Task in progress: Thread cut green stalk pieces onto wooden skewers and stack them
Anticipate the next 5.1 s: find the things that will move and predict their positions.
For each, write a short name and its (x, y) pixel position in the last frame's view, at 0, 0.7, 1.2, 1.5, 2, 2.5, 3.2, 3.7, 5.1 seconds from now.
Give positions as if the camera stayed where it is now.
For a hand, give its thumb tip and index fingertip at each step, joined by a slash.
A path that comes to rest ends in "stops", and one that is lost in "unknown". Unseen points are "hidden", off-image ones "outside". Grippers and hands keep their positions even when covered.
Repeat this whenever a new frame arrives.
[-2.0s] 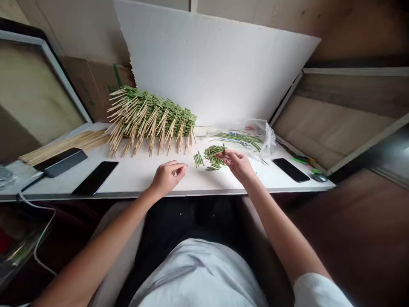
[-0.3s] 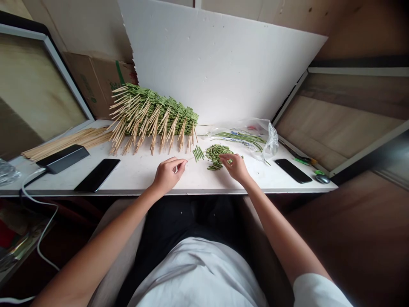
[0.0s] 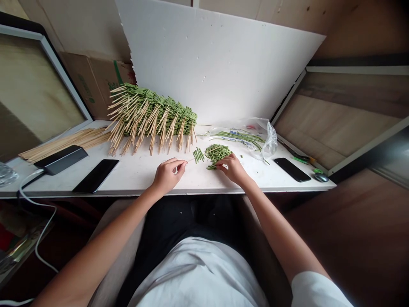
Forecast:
short green stalk piece: hidden (216, 168) (226, 153) (226, 151) (225, 151) (225, 152) (224, 151) (222, 153) hidden
right hand: (217, 165)/(215, 165) (217, 168)/(214, 168) (226, 152)/(223, 150) (228, 150)/(225, 147) (227, 150)/(224, 150) (227, 150)/(224, 150) (226, 150)/(224, 151) (223, 152)/(221, 152) (226, 150)/(223, 149)

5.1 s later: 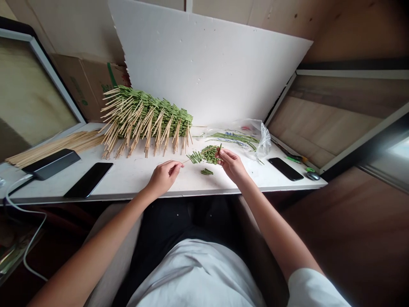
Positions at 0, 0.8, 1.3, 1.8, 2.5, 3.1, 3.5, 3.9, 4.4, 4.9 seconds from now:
wooden skewer with green stalk pieces: (194, 158) (196, 161) (197, 162) (197, 161) (200, 165) (195, 158) (195, 159) (194, 158) (196, 161) (197, 162)
short green stalk piece: (220, 149) (221, 152) (220, 153) (219, 153) (210, 159) hidden hidden hidden hidden hidden
short green stalk piece: hidden hidden hidden hidden hidden (206, 170) (208, 169) (211, 163) (221, 152) (220, 152)
right hand: (221, 151)/(217, 150) (222, 150)/(220, 150) (221, 151)/(221, 152) (221, 150)/(219, 152) (212, 157)/(210, 158) (205, 172)/(206, 172) (207, 171)/(206, 170) (209, 161)/(209, 162) (223, 150)/(221, 150) (221, 151)/(220, 150)

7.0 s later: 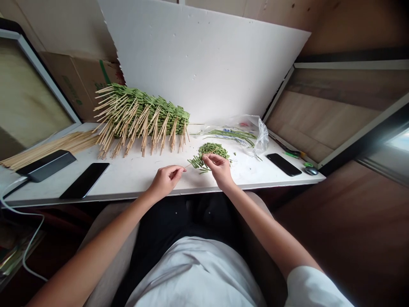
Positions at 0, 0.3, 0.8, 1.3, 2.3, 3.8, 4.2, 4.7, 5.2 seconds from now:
wooden skewer with green stalk pieces: (196, 162) (193, 156) (193, 156) (195, 159) (196, 160) (192, 154) (192, 155) (194, 159) (195, 159)
short green stalk piece: hidden hidden hidden hidden hidden (205, 169) (204, 168) (216, 150) (218, 147)
left hand: (183, 170)/(185, 172) (179, 166)/(182, 167) (179, 166)/(181, 168) (181, 168)/(183, 170) (181, 169)/(183, 172) (177, 164)/(180, 166) (178, 165)/(180, 167) stops
right hand: (203, 157)/(202, 160) (207, 157)/(208, 159) (211, 154)/(210, 152) (219, 148)/(217, 146) (217, 147)/(215, 149) (203, 166)/(206, 165) (205, 170)/(203, 169) (217, 149)/(214, 150) (219, 146)/(217, 147)

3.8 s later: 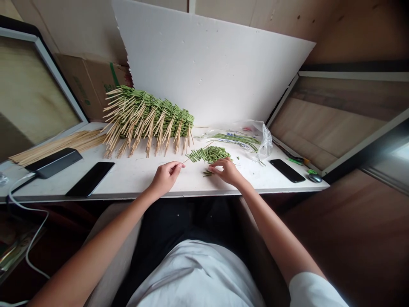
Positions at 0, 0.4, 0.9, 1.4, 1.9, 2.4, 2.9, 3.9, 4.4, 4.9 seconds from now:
short green stalk piece: (208, 171) (208, 171) (220, 154) (223, 150) (222, 153) (222, 153) (222, 152) (212, 159) hidden hidden
short green stalk piece: hidden hidden hidden hidden hidden hidden (207, 173) (207, 173) (207, 173) (220, 157)
right hand: (207, 169)/(210, 168) (208, 173)/(206, 172) (222, 153)/(219, 153) (224, 150)/(221, 151) (223, 152)/(222, 151) (222, 152)/(222, 151) (223, 150)/(220, 153) (214, 156)/(210, 158) (206, 174)/(206, 175) (219, 155)/(217, 157)

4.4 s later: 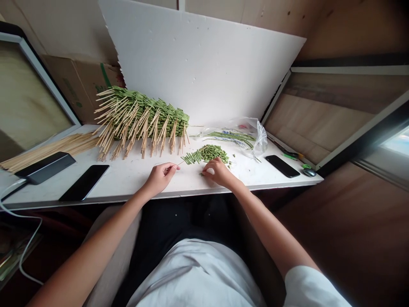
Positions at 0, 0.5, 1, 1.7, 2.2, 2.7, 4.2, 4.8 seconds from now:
wooden skewer with green stalk pieces: (193, 158) (194, 162) (195, 163) (195, 164) (199, 165) (192, 156) (196, 164) (197, 163)
short green stalk piece: (203, 172) (214, 156) (214, 155) (213, 155) (207, 160) hidden hidden hidden
short green stalk piece: (204, 174) (204, 174) (204, 174) (204, 174) (204, 174) (204, 173) (215, 153) (213, 153)
left hand: (177, 167)/(179, 170) (180, 170)/(181, 173) (180, 171)/(182, 175) (181, 171)/(182, 176) (183, 173)/(185, 177) (176, 167)/(179, 169) (182, 172)/(183, 175) (182, 171)/(184, 174)
right hand: (202, 173)/(202, 174) (214, 153)/(212, 156) (216, 151)/(213, 153) (213, 152)/(210, 154) (209, 155)/(206, 157) (202, 174)/(202, 174) (215, 152)/(213, 153) (214, 152)/(212, 153)

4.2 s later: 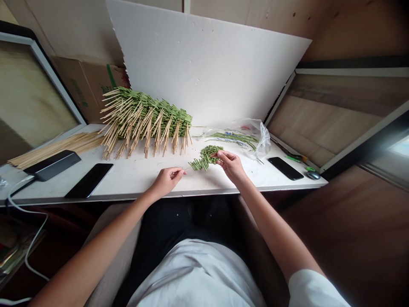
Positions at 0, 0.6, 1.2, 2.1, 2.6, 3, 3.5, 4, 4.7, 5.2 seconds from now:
wooden skewer with green stalk pieces: (199, 165) (200, 163) (200, 164) (166, 156) (155, 162) stops
long green stalk: hidden hidden hidden (229, 139) (222, 134) (192, 158) (183, 157) (165, 175) stops
short green stalk piece: (218, 153) (216, 154) (211, 160) hidden hidden hidden hidden hidden hidden hidden
left hand: (184, 172)/(186, 175) (185, 171)/(187, 174) (185, 172)/(187, 174) (151, 165)/(149, 168) (146, 159)/(146, 154) (186, 152)/(185, 137) (168, 152)/(175, 154) (191, 172)/(190, 165) (194, 170)/(195, 171) (194, 171)/(194, 173)
right hand: (218, 153)/(217, 154) (217, 153)/(215, 154) (210, 157)/(210, 158) (233, 142)/(231, 143) (231, 130)/(230, 131) (208, 134)/(200, 127) (199, 159)/(195, 160) (194, 168)/(193, 166) (196, 171)/(192, 168) (196, 173)/(192, 169)

